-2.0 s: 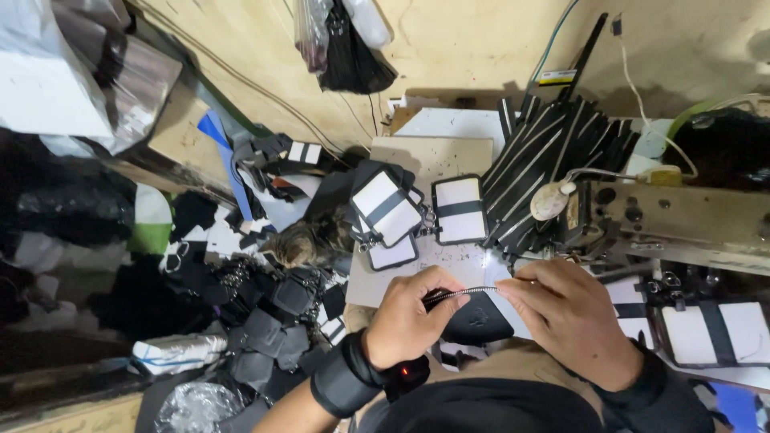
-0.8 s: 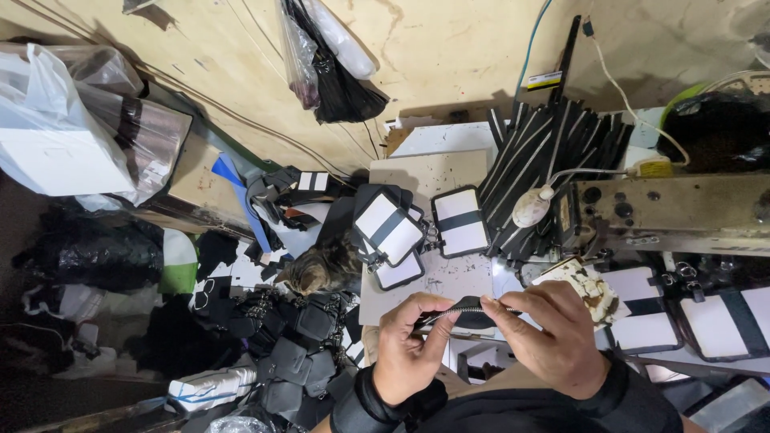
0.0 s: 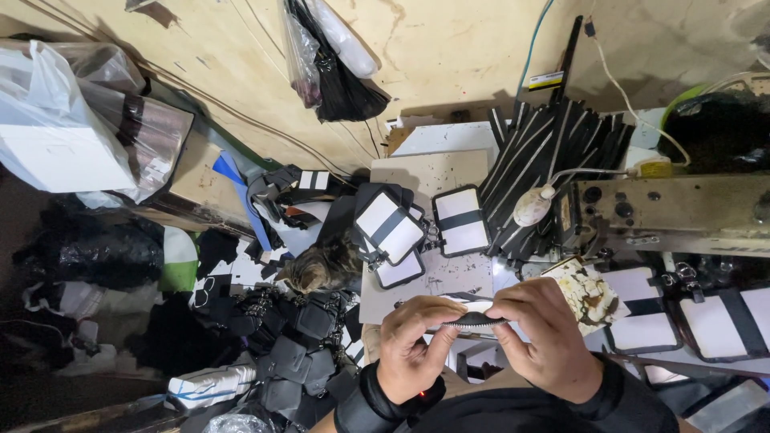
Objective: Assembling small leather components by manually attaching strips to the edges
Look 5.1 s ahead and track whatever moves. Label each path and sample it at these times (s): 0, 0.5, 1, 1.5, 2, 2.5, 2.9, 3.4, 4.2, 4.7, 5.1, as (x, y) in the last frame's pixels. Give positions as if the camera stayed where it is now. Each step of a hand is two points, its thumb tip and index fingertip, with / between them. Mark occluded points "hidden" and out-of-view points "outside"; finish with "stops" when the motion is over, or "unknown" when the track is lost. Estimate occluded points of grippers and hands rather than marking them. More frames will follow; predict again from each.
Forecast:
black leather zipper wallet: (472, 321) (474, 323) (477, 329) (478, 336) (479, 340) (476, 337) (477, 339) (473, 339) (465, 314) (466, 293) (457, 330)
left hand: (459, 323)/(461, 315) (463, 323)/(466, 315) (464, 329)/(468, 319) (462, 333)/(466, 324) (463, 336)/(467, 328) (467, 337)/(463, 326) (464, 340)/(464, 330) (462, 338)/(465, 332) (453, 340)/(451, 324) (458, 332)/(458, 324) (444, 297)/(447, 291)
right hand: (490, 324)/(491, 309) (490, 328)/(488, 316) (490, 333)/(492, 322) (486, 339)/(488, 330) (484, 346)/(485, 339) (483, 343)/(484, 332) (484, 344)/(485, 335) (479, 345)/(484, 340) (489, 330)/(486, 324) (481, 329)/(484, 322) (471, 318)/(464, 302)

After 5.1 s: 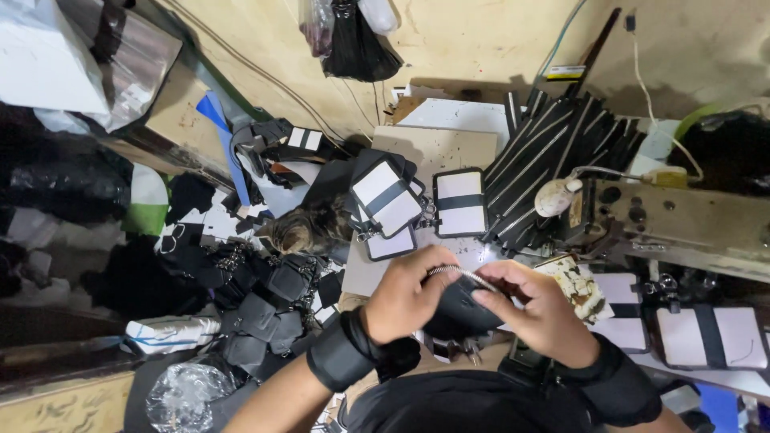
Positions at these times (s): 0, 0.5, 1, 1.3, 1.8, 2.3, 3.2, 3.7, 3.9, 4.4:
black leather zipper wallet: (462, 307) (461, 316) (467, 321) (470, 316) (477, 313) (475, 312) (471, 309) (468, 305) stops
left hand: (453, 273)/(457, 267) (458, 261)/(464, 262) (463, 261)/(469, 271) (466, 258)/(470, 269) (469, 256)/(471, 268) (465, 258)/(466, 264) (461, 257)/(460, 263) (457, 253)/(459, 259) stops
right hand: (478, 297)/(471, 279) (486, 285)/(478, 271) (488, 275)/(475, 273) (489, 277)/(480, 274) (487, 277)/(470, 276) (487, 281)/(470, 277) (487, 284)/(469, 281) (483, 277)/(467, 274) stops

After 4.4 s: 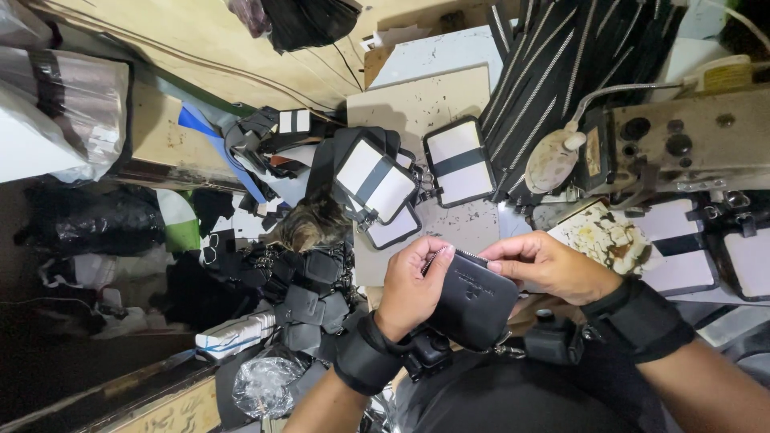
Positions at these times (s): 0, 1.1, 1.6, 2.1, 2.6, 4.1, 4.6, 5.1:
left hand: (449, 246)/(455, 250) (444, 248)/(449, 254) (442, 248)/(447, 254) (438, 249)/(443, 255) (436, 249)/(441, 254) (448, 271)/(450, 273) (452, 282)/(453, 283) (431, 280)/(433, 279)
right hand: (485, 265)/(471, 267) (500, 275)/(482, 275) (502, 274)/(487, 279) (505, 276)/(490, 283) (508, 280)/(493, 286) (476, 284)/(469, 276) (465, 288)/(464, 287) (489, 295)/(493, 292)

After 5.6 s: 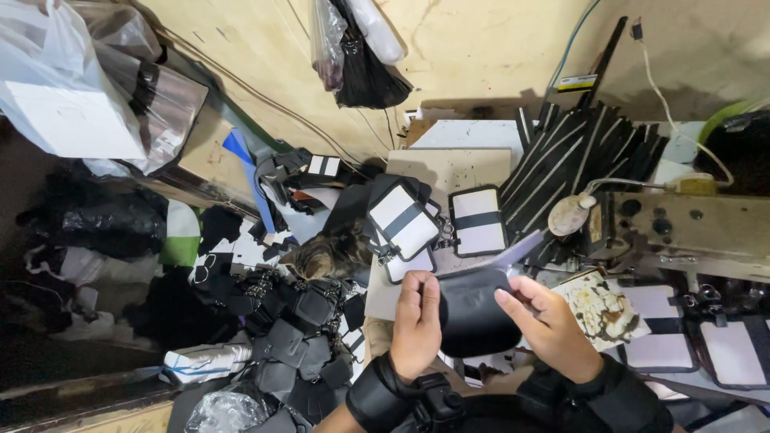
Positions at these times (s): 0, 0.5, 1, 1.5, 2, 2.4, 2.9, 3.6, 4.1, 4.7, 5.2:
black leather zipper wallet: (476, 307) (486, 327) (489, 334) (501, 330) (494, 326) (482, 327) (468, 313) (461, 312) (482, 339) (482, 344) (484, 346)
left hand: (430, 280)/(436, 287) (484, 295)/(479, 285) (488, 295)/(482, 290) (462, 311)/(457, 311) (449, 308)/(444, 309) (468, 310)/(458, 275) (455, 282)/(448, 281) (457, 285)/(458, 282) (487, 328)/(483, 319) stops
right hand: (499, 295)/(497, 308) (497, 309)/(508, 320) (496, 311)/(516, 328) (514, 297)/(519, 315) (513, 297)/(517, 310) (491, 308)/(496, 308) (494, 300)/(492, 296) (493, 325)/(491, 323) (505, 311)/(497, 304) (511, 311)/(503, 317) (507, 319)/(497, 314)

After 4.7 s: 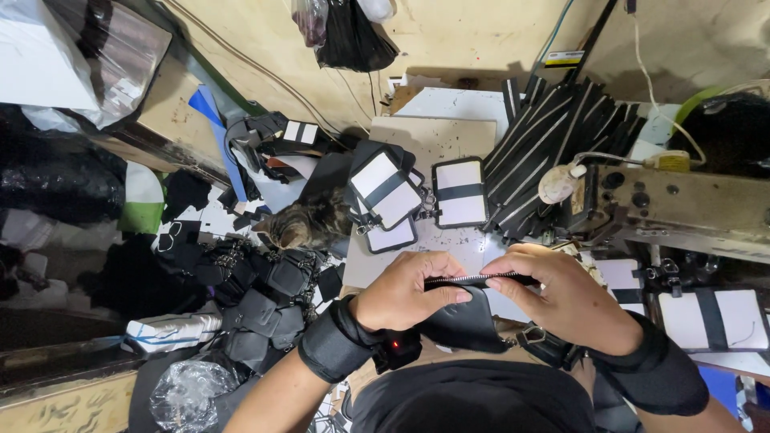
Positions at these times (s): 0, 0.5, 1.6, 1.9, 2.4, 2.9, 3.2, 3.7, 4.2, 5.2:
black leather zipper wallet: (464, 310) (465, 312) (464, 285) (465, 281) (467, 276) (469, 276) (472, 276) (474, 282) (475, 282) (480, 292)
left hand: (467, 293)/(465, 284) (469, 297)/(467, 287) (457, 269)/(458, 262) (458, 269)/(456, 263) (460, 274)/(462, 262) (461, 276)/(462, 265) (465, 278)/(467, 264) (467, 282)/(472, 270) (470, 276)/(472, 270) (467, 284)/(475, 280)
right hand: (494, 277)/(486, 284) (490, 285)/(479, 281) (485, 269)/(483, 257) (482, 270)/(483, 255) (484, 272)/(488, 263) (486, 274)/(489, 265) (484, 281)/(490, 267) (488, 287)/(488, 275) (489, 282)/(489, 272) (485, 292)/(486, 287)

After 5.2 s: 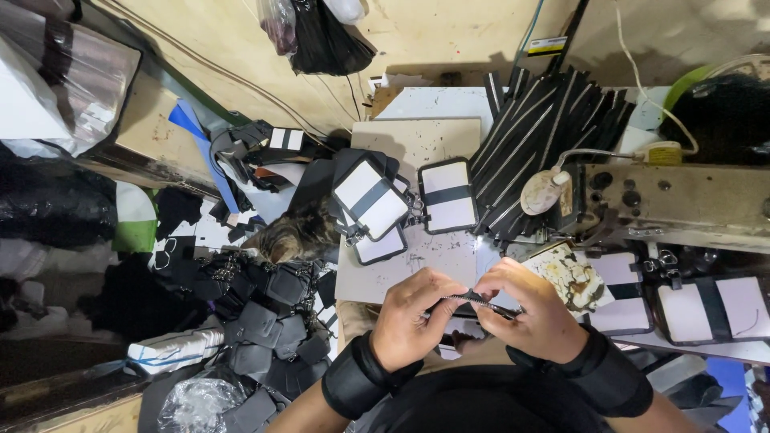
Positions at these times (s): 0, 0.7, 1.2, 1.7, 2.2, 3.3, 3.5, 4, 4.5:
right hand: (477, 302)/(477, 297) (479, 304)/(481, 291) (481, 306)/(480, 292) (480, 309)/(481, 297) (480, 307)/(481, 293) (483, 323)/(482, 298) (484, 316)/(478, 298) stops

